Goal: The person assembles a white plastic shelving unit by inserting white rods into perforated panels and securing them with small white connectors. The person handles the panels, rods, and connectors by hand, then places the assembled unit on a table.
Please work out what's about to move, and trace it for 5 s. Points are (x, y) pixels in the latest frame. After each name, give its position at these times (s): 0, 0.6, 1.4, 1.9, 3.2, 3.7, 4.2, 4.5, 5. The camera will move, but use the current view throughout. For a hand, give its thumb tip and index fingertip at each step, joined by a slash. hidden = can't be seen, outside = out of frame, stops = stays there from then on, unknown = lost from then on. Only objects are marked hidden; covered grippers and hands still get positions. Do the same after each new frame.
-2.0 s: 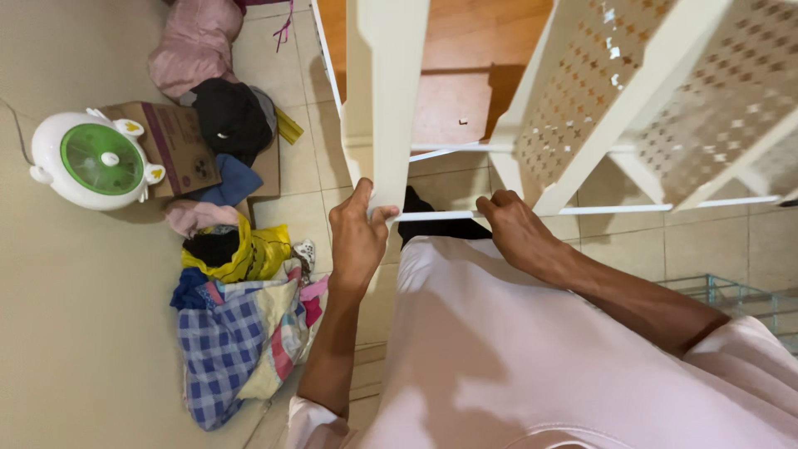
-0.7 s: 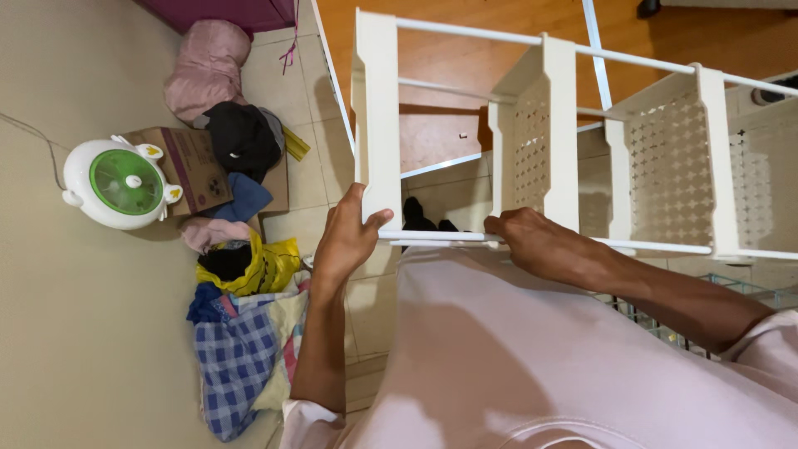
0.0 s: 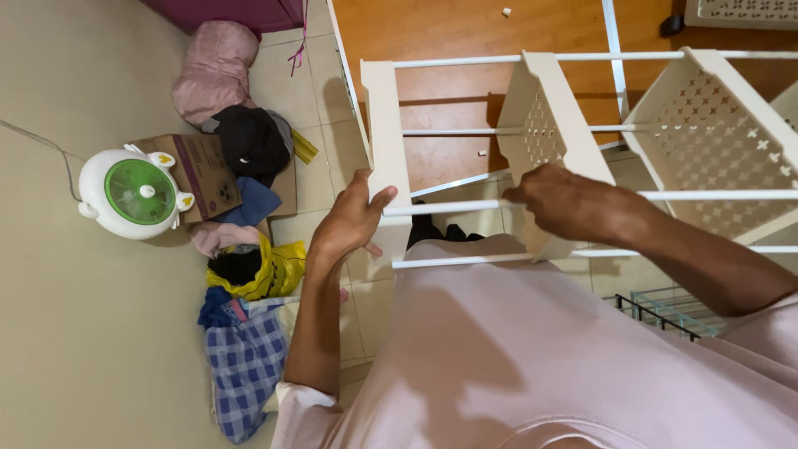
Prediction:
white plastic shelving unit: (611, 156) (606, 137) (602, 81) (586, 76) (573, 86) (564, 86) (560, 80) (558, 77) (554, 69)
left hand: (395, 186)/(373, 171) (377, 138)/(367, 132) (366, 34)/(362, 31) (392, 47)/(378, 11) (392, 57)/(368, 19) (390, 65)/(377, 38) (386, 64)/(379, 48) stops
right hand: (542, 204)/(505, 194) (547, 154)/(519, 153) (529, 71)/(501, 42) (529, 49)/(497, 9) (440, 58)/(432, 14) (406, 50)/(395, 36) (408, 63)/(398, 51) stops

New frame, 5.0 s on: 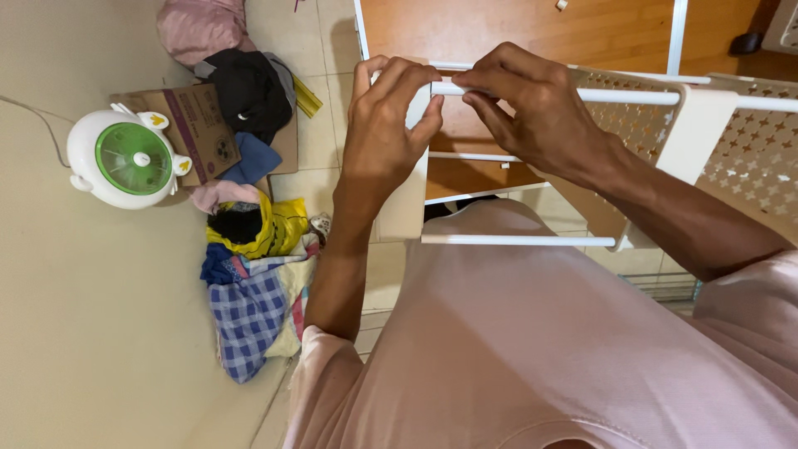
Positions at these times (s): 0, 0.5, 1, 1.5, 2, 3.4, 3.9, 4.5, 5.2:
white plastic shelving unit: (667, 162) (671, 165) (669, 164) (653, 167) (652, 181) (530, 209) (525, 204) (524, 206) (536, 201)
left hand: (439, 99)/(436, 80) (445, 103)/(440, 81) (455, 105)/(446, 81) (456, 118)/(423, 60) (450, 157)/(415, 101) (429, 250)/(358, 191) (428, 241)/(354, 179) (429, 243)/(356, 180) (406, 235)/(383, 206)
right hand: (467, 99)/(457, 82) (468, 97)/(457, 84) (473, 95)/(461, 88) (477, 127)/(469, 81) (473, 174)/(482, 119) (436, 248)/(430, 242) (432, 243)/(431, 239) (438, 239)/(439, 242) (443, 242)/(441, 241)

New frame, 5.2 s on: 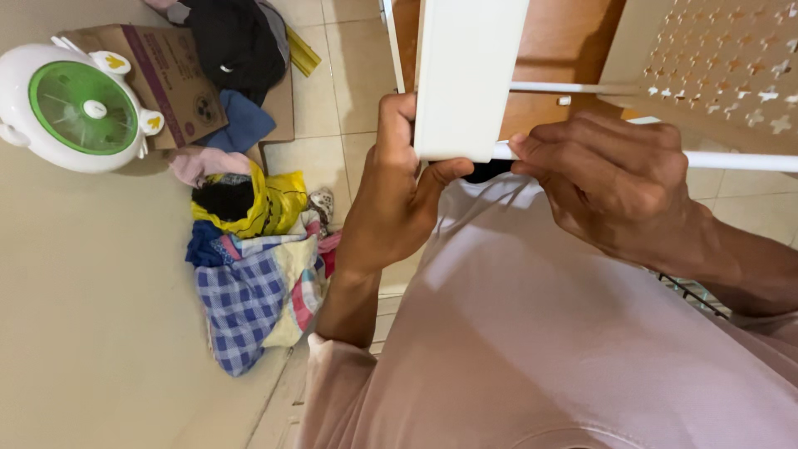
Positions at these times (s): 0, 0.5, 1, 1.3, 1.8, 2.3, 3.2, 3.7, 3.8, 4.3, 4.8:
white plastic shelving unit: (683, 72) (683, 74) (681, 80) (683, 81) (684, 81) (680, 77) (682, 76) (677, 74) (678, 73) (681, 72) outside
left hand: (465, 156)/(435, 114) (471, 152)/(443, 113) (461, 148)/(434, 104) (461, 148)/(432, 105) (460, 153)/(426, 108) (486, 170)/(429, 106) (490, 157)/(434, 104) (484, 152)/(437, 110) (483, 156)/(437, 110) (474, 152)/(405, 68) (492, 208)/(476, 193)
right hand: (521, 158)/(523, 153) (546, 150)/(523, 140) (543, 148)/(515, 145) (538, 147)/(512, 139) (536, 153)/(510, 145) (539, 153)/(499, 142) (510, 152)/(509, 141) (511, 150)/(509, 146) (509, 152)/(509, 147) (494, 164)/(502, 116) (555, 211)/(565, 184)

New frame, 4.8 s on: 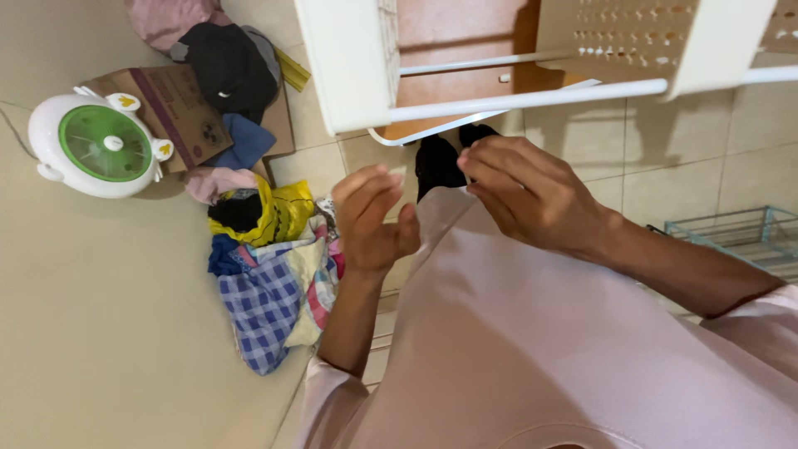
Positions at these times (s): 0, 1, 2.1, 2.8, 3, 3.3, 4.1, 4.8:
white plastic shelving unit: (630, 37) (630, 37) (630, 37) (630, 37) (630, 37) (630, 37) outside outside
small white connector: (504, 77) hidden (562, 22) (502, 73) (480, 81) (458, 89) (428, 85) (439, 78)
left hand: (411, 188)/(391, 175) (579, 68)/(573, 30) (569, 24)/(568, 6) (513, 80)/(504, 59) (481, 89)/(476, 65) (457, 94)/(453, 65) (430, 88)/(409, 83) (424, 79)/(414, 78)
right hand: (470, 183)/(465, 155) (616, 65)/(639, 9) (592, 11)/outside (524, 77)/(519, 58) (496, 82)/(490, 66) (471, 86)/(461, 72) (435, 84)/(424, 53) (432, 82)/(430, 52)

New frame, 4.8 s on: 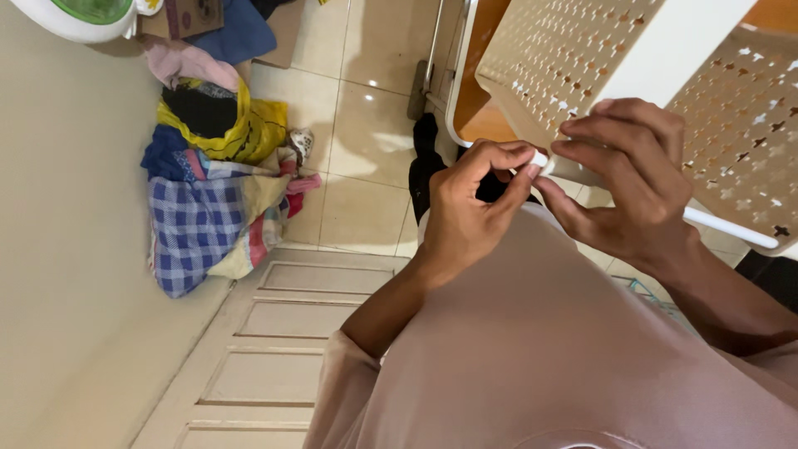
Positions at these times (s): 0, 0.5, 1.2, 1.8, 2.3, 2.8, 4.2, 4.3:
white plastic shelving unit: (698, 112) (689, 118) (678, 103) (670, 102) (709, 106) outside stops
small white connector: (539, 160) (533, 158) (531, 139) hidden hidden hidden hidden hidden
left hand: (534, 166)/(523, 159) (517, 163)/(522, 155) (522, 151)/(523, 132) (518, 150)/(520, 140) (541, 161)/(529, 107) (657, 153)/(679, 55) outside outside
right hand: (537, 170)/(563, 148) (532, 177)/(556, 145) (532, 159)/(552, 129) (528, 144)/(550, 124) (542, 154)/(562, 120) (664, 138)/(743, 75) outside outside

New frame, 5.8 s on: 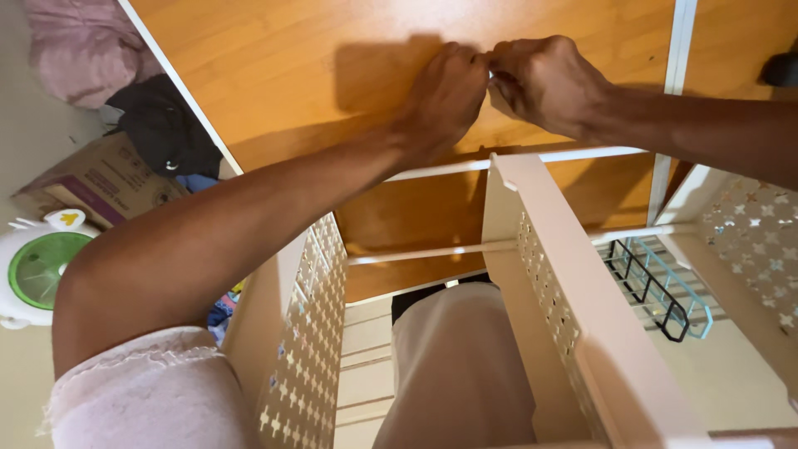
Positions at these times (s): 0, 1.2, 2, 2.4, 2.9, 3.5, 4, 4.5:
white plastic shelving unit: (611, 293) (611, 293) (611, 293) (611, 293) (611, 293) (639, 263) (598, 255) (575, 259)
small white connector: (491, 75) (442, 320) outside outside outside outside outside (223, 405)
left hand: (473, 82)/(481, 70) (434, 367)/(419, 329) outside outside outside outside outside (231, 416)/(214, 396)
right hand: (497, 80)/(490, 72) (475, 310)/(452, 297) outside outside outside outside (266, 435)/outside (268, 399)/(236, 388)

